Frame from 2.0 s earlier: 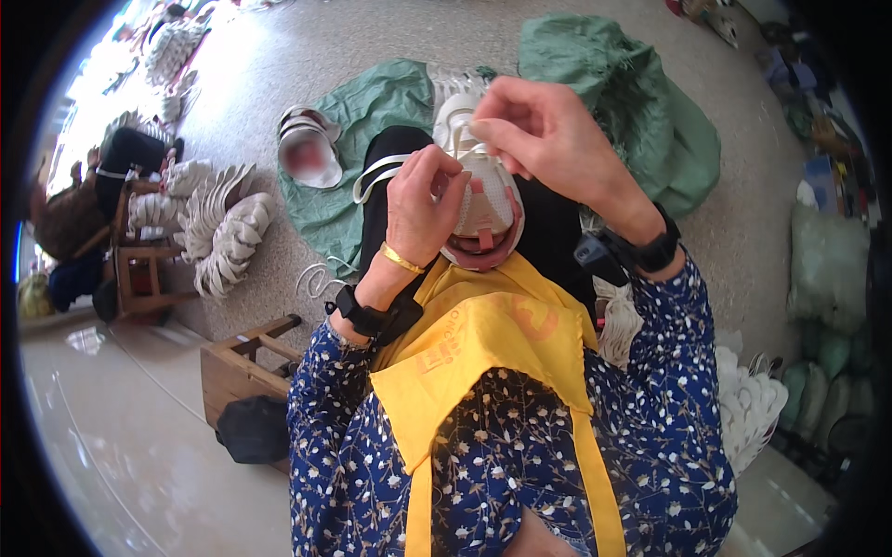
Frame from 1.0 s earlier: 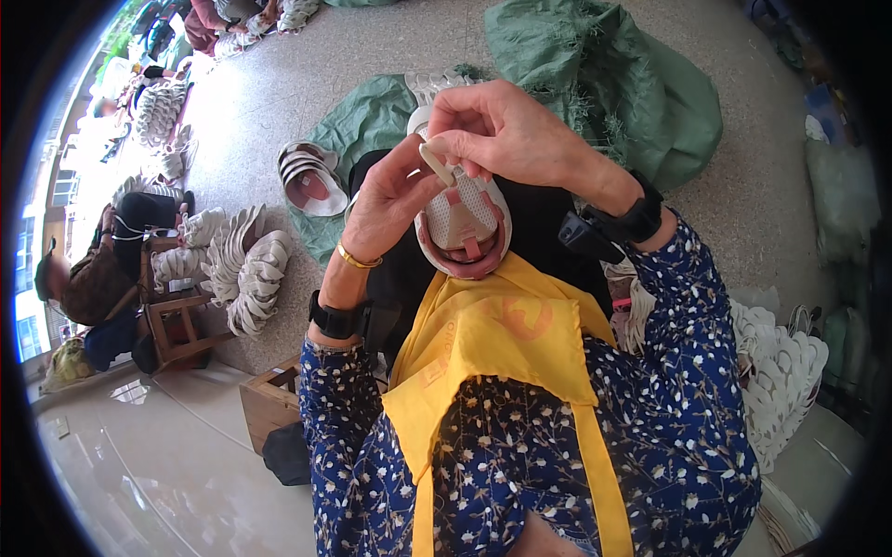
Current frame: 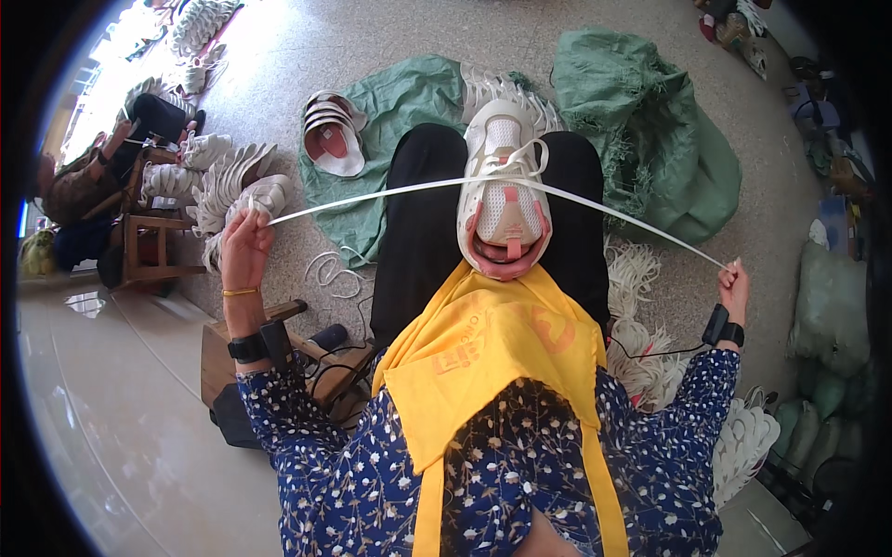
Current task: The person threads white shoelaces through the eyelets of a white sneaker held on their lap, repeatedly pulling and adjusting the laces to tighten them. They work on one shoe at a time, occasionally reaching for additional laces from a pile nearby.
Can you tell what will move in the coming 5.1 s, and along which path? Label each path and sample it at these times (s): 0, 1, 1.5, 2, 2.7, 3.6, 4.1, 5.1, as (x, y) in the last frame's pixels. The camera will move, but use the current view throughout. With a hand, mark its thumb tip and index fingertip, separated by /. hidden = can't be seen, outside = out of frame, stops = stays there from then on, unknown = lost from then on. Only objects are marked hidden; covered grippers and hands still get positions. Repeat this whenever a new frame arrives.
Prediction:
left hand: (253, 209)/(256, 213) (461, 190)/(447, 182) (372, 224)/(358, 219) (479, 191)/(467, 182) (493, 177)/(487, 169) (476, 179)/(472, 169) (483, 181)/(479, 172) (428, 199)/(417, 198)
right hand: (737, 252)/(735, 265) (551, 182)/(550, 173) (520, 171)/(515, 160) (501, 170)/(503, 169) (498, 154)/(510, 164) (543, 190)/(558, 197) (591, 208)/(599, 211) (624, 199)/(622, 194)

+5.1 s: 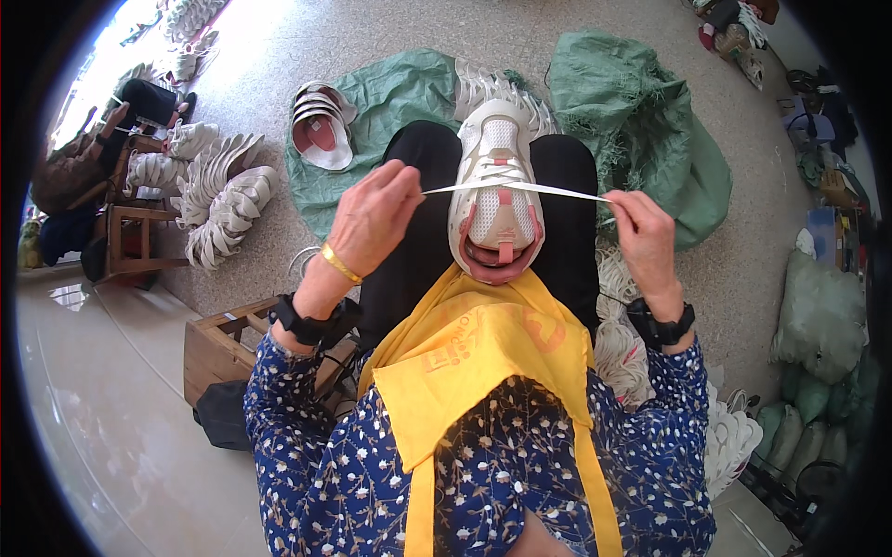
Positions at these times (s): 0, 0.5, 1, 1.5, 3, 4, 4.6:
left hand: (417, 195)/(407, 194) (269, 227)/(264, 226) (219, 238)/(212, 240) (211, 136)/(210, 138) (438, 189)/(426, 192) (463, 181)/(462, 176) (463, 185)/(444, 180)
right hand: (615, 203)/(613, 197) (692, 249)/(688, 240) (704, 250)/(698, 244) (663, 198)/(664, 214) (530, 187)/(531, 181) (529, 188)/(530, 180) (530, 187)/(538, 179)

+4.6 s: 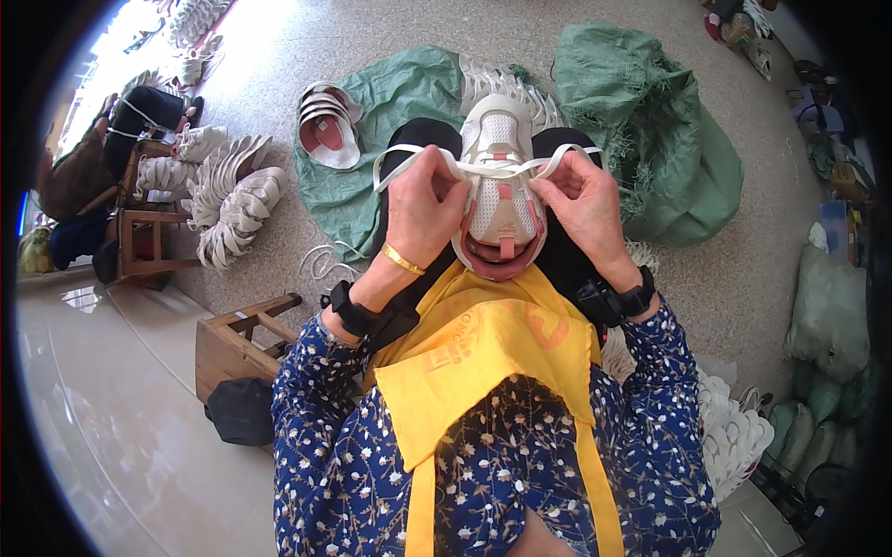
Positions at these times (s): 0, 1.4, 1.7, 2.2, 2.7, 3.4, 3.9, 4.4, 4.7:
white shoelace: (496, 168) (494, 166) (479, 162) (491, 170) (519, 184) (499, 180) stops
left hand: (466, 181)/(447, 176) (466, 191)/(463, 181) (465, 188)/(460, 179) (457, 187)/(456, 176) (515, 196)/(519, 183) (259, 206)/(259, 213) (466, 196)/(447, 184) (475, 197)/(456, 193) (472, 200)/(456, 200)
right hand: (534, 181)/(542, 173) (508, 219)/(512, 213) (481, 188)/(485, 180) (551, 234)/(560, 230) (539, 206)/(543, 203) (721, 239)/(722, 250) (694, 234)/(694, 245) (627, 188)/(626, 172) (554, 169)/(548, 157)

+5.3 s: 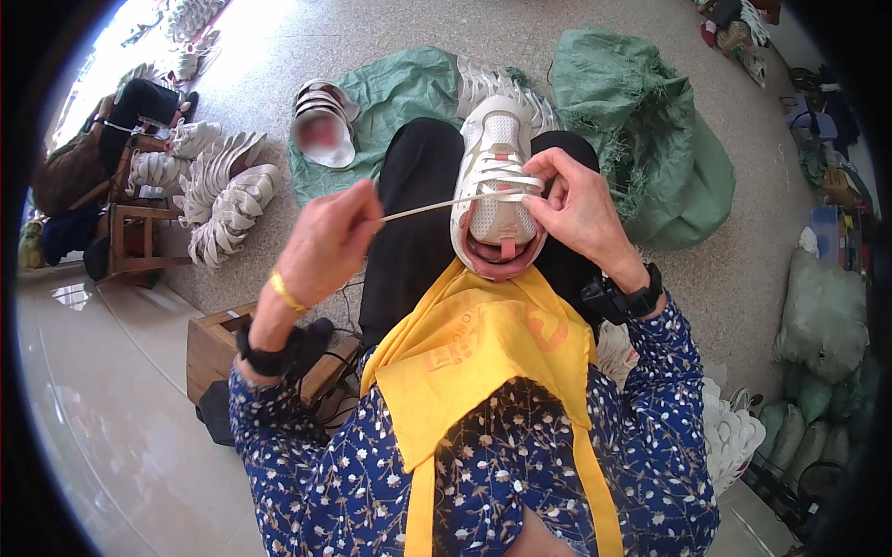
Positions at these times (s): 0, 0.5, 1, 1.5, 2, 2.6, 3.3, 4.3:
white shoelace: (499, 184) (498, 183) (495, 181) (499, 181) (493, 175) (481, 177) (480, 166) (499, 175)
left hand: (372, 217)/(365, 218) (421, 235)/(411, 226) (402, 148)/(406, 144) (464, 133)/(462, 129) (401, 135)/(391, 142) (416, 180)/(414, 171) (477, 195)/(467, 193) (482, 183)/(483, 178)
right hand: (527, 200)/(534, 172) (536, 202)/(546, 201) (535, 209)/(542, 209) (536, 222)/(536, 225) (605, 232)/(596, 224) (526, 234)/(527, 229) (519, 247)/(519, 236) (507, 221)/(508, 215)

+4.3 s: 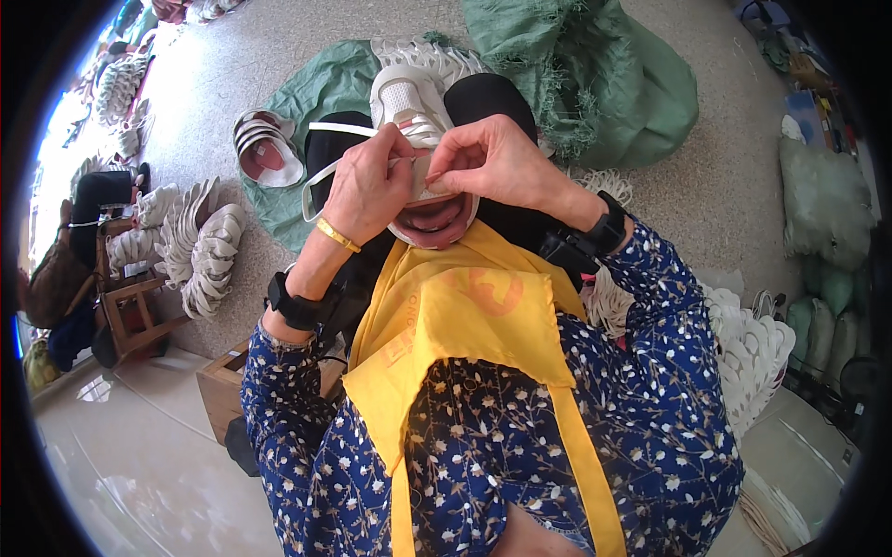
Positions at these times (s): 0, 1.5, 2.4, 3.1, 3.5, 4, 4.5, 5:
white shoelace: (415, 142) (412, 138) (421, 138) (409, 140) (433, 140) (415, 143) (409, 143) (380, 148)
left hand: (403, 156)/(403, 150) (405, 158)/(399, 155) (397, 158)/(387, 156) (343, 148)/(335, 144) (383, 145)/(381, 124) (375, 150)/(375, 139) (387, 171)/(375, 159) (349, 146)/(349, 144)
right hand: (435, 186)/(436, 179) (446, 150)/(439, 145) (472, 135)/(474, 129) (542, 74)/(535, 80) (690, 107)/(684, 105) (464, 128)/(453, 117) (435, 136)/(419, 134) (399, 151)/(390, 155)

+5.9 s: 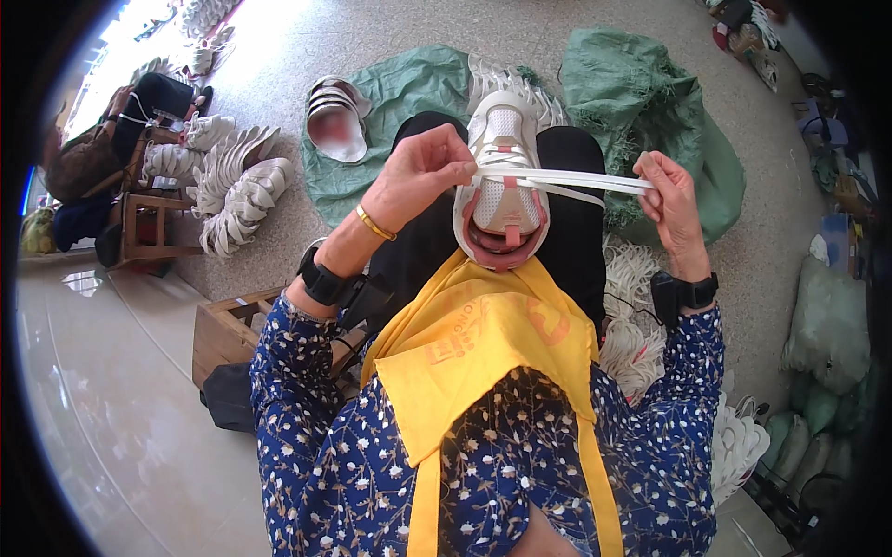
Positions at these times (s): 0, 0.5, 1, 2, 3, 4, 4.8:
left hand: (475, 168)/(470, 166) (501, 184)/(494, 178) (491, 189)/(485, 179) (497, 185)/(500, 175) (420, 173)/(415, 173) (432, 182)/(429, 178) (328, 209)/(322, 209)
right hand: (644, 156)/(635, 169) (520, 185)/(512, 167) (539, 186)/(544, 181) (525, 178)/(526, 185) (555, 184)/(563, 177) (566, 186)/(570, 181) (684, 198)/(682, 193)

